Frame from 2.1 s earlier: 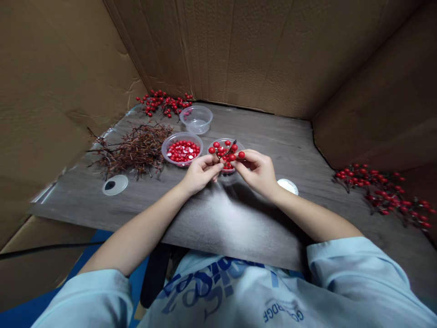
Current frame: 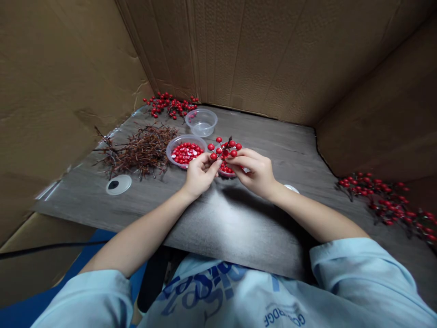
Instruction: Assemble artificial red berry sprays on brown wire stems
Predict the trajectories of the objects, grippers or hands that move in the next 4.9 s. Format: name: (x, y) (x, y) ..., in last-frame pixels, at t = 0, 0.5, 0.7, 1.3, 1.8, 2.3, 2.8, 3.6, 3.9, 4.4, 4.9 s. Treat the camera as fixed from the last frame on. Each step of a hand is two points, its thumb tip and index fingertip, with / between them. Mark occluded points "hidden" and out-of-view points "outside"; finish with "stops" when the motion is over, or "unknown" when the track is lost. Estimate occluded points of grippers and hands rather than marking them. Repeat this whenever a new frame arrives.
red berry spray on brown stem: (225, 150) (213, 139) (208, 137) (205, 134) (208, 135) (213, 138) (218, 143) (222, 145) (232, 150) (299, 150) (351, 202)
left hand: (226, 160)/(218, 162) (218, 153)/(212, 155) (214, 150)/(210, 152) (214, 149)/(208, 157) (216, 151)/(211, 158) (220, 155)/(215, 158) (223, 158)/(220, 160) (225, 160)/(221, 161) (234, 162)/(229, 162) (302, 176)/(289, 170) (329, 207)/(329, 204)
right hand: (232, 164)/(225, 166) (229, 157)/(222, 152) (228, 161)/(220, 162) (225, 159)/(220, 159) (229, 157)/(226, 151) (227, 161)/(227, 154) (230, 162)/(225, 158) (231, 164)/(225, 161) (242, 164)/(237, 159) (306, 186)/(309, 166) (406, 206)/(392, 189)

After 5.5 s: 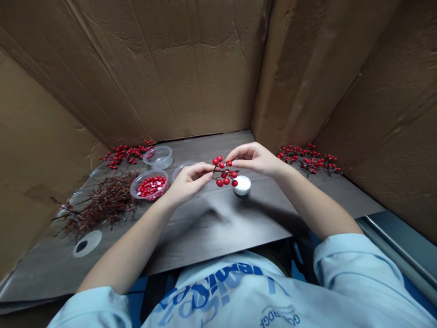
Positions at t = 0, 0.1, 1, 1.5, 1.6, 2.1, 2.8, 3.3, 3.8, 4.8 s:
red berry spray on brown stem: (225, 171) (219, 173) (187, 179) (177, 185) (175, 187) (174, 196) (169, 196) (170, 196) (175, 194) (179, 195)
left hand: (216, 175)/(222, 171) (209, 176)/(215, 172) (178, 185)/(182, 181) (168, 192)/(173, 188) (165, 195)/(170, 191) (162, 204)/(165, 202) (159, 202)/(161, 202) (159, 198)/(162, 201) (166, 196)/(168, 199) (171, 196)/(173, 197)
right hand: (231, 166)/(225, 163) (223, 166)/(218, 165) (184, 170)/(184, 171) (174, 171)/(175, 172) (171, 172)/(172, 173) (158, 170)/(152, 175) (187, 173)/(186, 177) (177, 175)/(172, 175) (179, 188)/(176, 185) (181, 190)/(180, 187)

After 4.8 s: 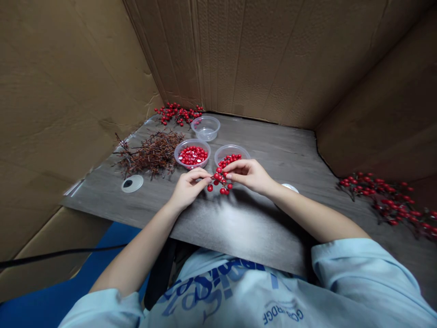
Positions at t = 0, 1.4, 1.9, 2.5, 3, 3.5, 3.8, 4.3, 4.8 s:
red berry spray on brown stem: (220, 181) (220, 178) (223, 177) (223, 178) (222, 175) (229, 181) stops
left hand: (212, 179)/(212, 180) (207, 182)/(215, 179) (214, 182)/(219, 178) (219, 182)/(222, 181) (220, 178)/(220, 178) (226, 179)/(224, 180) stops
right hand: (225, 178)/(223, 173) (237, 176)/(232, 176) (243, 176)/(236, 175) (244, 181)/(236, 179) (246, 178)/(239, 172) (238, 189)/(235, 183) stops

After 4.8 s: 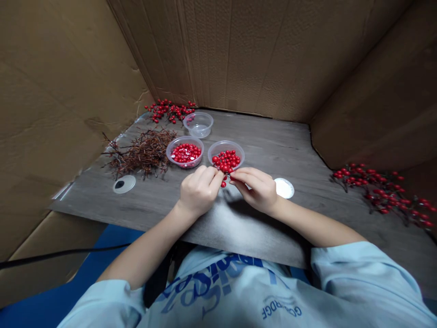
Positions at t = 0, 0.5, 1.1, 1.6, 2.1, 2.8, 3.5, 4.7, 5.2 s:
red berry spray on brown stem: (225, 179) (226, 181) (225, 180) (225, 181) (226, 181) (228, 177) (280, 152) (389, 206) (355, 197)
left hand: (221, 177)/(220, 176) (224, 178)/(221, 180) (224, 176)/(218, 179) (224, 178)/(220, 181) (224, 178)/(220, 182) (225, 175)/(224, 177) (291, 154)/(272, 163) (374, 211)/(370, 211) (348, 227)/(351, 222)
right hand: (234, 184)/(230, 178) (235, 184)/(229, 179) (233, 183)/(228, 173) (235, 183)/(229, 178) (235, 182)/(228, 177) (238, 179)/(231, 165) (268, 179)/(266, 177) (375, 212)/(361, 211) (351, 209)/(347, 209)

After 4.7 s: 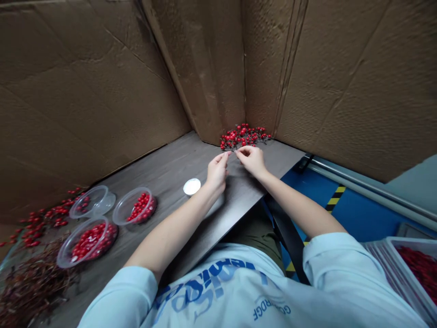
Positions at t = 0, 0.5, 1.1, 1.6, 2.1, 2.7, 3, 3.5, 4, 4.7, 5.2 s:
left hand: (229, 153)/(232, 153) (242, 168)/(243, 164) (244, 166)/(245, 157) (246, 165)/(247, 157) (250, 170)/(251, 157) (244, 179)/(237, 160) (233, 182)/(224, 165) (176, 188)/(151, 183) (79, 238)/(32, 250) (3, 306)/outside (19, 295)/(8, 297)
right hand: (235, 151)/(235, 155) (241, 156)/(243, 157) (243, 157)/(244, 157) (243, 155)/(245, 156) (244, 146)/(244, 140) (235, 158)/(229, 147) (216, 163)/(204, 150) (140, 190)/(108, 186) (37, 254)/outside outside outside

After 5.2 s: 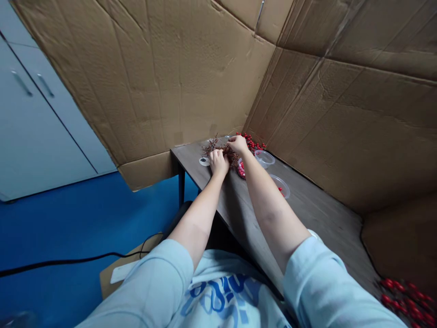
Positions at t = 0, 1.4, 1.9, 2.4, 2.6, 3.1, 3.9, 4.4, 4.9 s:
bare brown wire stem: (228, 146) (272, 162) (327, 212) (330, 243) (329, 243) (320, 243) (317, 245) stops
left hand: (225, 156)/(224, 152) (262, 164)/(263, 164) (303, 204)/(303, 206) (314, 233)/(315, 236) (312, 233)/(315, 237) (308, 236)/(306, 240) (306, 238)/(309, 245) (305, 239)/(304, 244) (305, 237)/(303, 243)
right hand: (228, 143)/(228, 145) (278, 159)/(283, 160) (339, 215)/(343, 218) (346, 252)/(348, 257) (345, 252)/(347, 257) (338, 250)/(340, 254) (334, 248)/(334, 252) (331, 247)/(331, 251) (329, 248)/(331, 251)

